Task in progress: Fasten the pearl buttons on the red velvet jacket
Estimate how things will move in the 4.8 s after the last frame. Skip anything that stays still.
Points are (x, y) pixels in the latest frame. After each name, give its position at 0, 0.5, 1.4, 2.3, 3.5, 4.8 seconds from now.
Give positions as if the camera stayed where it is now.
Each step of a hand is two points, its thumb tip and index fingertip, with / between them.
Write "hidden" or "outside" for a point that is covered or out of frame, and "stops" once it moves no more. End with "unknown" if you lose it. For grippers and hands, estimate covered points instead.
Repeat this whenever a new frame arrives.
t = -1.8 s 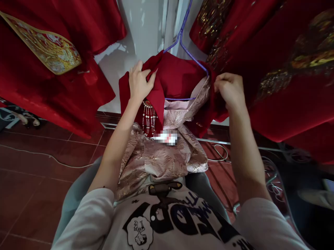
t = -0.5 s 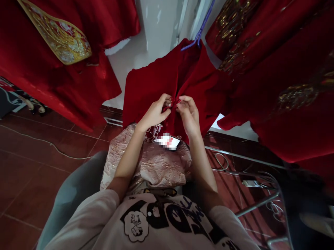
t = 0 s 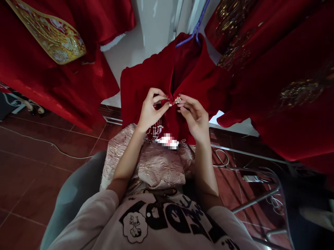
left hand: (168, 101)/(167, 94) (166, 103)/(172, 100) (171, 105)/(172, 104) (172, 103)/(173, 103) (173, 105)/(173, 106) (162, 107)/(163, 99)
right hand: (181, 109)/(178, 95) (177, 112)/(176, 99) (178, 115)/(174, 103) (181, 111)/(174, 101) (181, 108)/(173, 102) (175, 118)/(180, 100)

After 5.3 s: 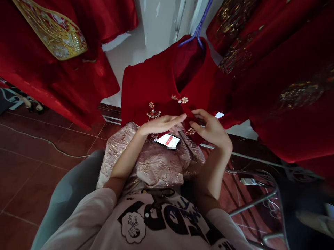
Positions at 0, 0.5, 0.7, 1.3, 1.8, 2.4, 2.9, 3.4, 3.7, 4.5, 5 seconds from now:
left hand: (188, 119)/(182, 128) (165, 119)/(156, 123) (161, 114)/(153, 120) (156, 117)/(158, 116) (156, 114)/(157, 113) (151, 112)/(154, 109) (152, 108)/(158, 106) (152, 107)/(157, 104) (153, 107)/(158, 103) (150, 111)/(152, 109) (156, 117)/(146, 108)
right hand: (190, 122)/(186, 116) (183, 124)/(176, 119) (171, 124)/(165, 117) (159, 122)/(161, 115) (161, 119)/(166, 113) (161, 115)/(165, 110) (164, 113)/(168, 110) (158, 106)/(162, 107) (160, 105)/(162, 108) (159, 112)/(161, 115) (172, 132)/(169, 133)

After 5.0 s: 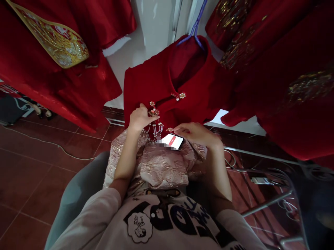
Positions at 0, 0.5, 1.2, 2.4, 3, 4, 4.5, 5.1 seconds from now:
left hand: (158, 118)/(148, 109) (167, 117)/(152, 103) (139, 109)/(145, 104) (155, 131)/(160, 121) (155, 131)/(156, 126) (161, 123)/(162, 122) (160, 122)/(163, 122) (157, 122)/(161, 121)
right hand: (175, 132)/(172, 133) (170, 134)/(171, 116) (169, 128)/(169, 112) (172, 128)/(168, 118) (168, 126)/(170, 123) (162, 122)/(168, 116) (163, 121)/(165, 116) (171, 116)/(170, 115)

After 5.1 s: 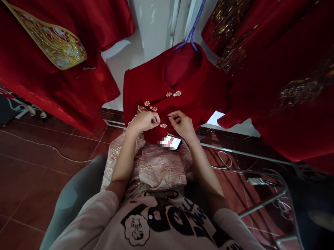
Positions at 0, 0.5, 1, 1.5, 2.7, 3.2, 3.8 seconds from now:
left hand: (155, 125)/(159, 124) (156, 127)/(162, 124) (158, 127)/(161, 125) (159, 125)/(161, 126) (148, 108)/(150, 104) (152, 107)/(152, 106) (151, 106)/(152, 105)
right hand: (169, 118)/(168, 117) (162, 127)/(166, 124) (160, 127)/(166, 125) (161, 128)/(166, 125) (168, 125)/(173, 123) (169, 130)/(173, 127) (149, 136)/(153, 132)

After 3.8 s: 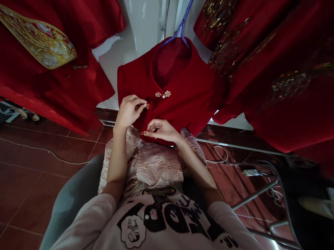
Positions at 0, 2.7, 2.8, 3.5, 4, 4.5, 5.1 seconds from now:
red velvet jacket with pearl buttons: (168, 94) (165, 67) (166, 69) (141, 99) (120, 123) stops
pink brocade dress: (153, 160) (156, 149) (156, 150) (156, 152) (156, 152) (157, 152) (157, 158)
purple clothes hanger: (179, 37) (179, 37) (179, 37) (179, 37) (177, 56) (182, 57) (182, 57)
left hand: (145, 104)/(147, 103) (122, 71)/(117, 64) (125, 68)/(119, 65) unknown
right hand: (145, 135)/(149, 130) (190, 83)/(202, 73) unknown

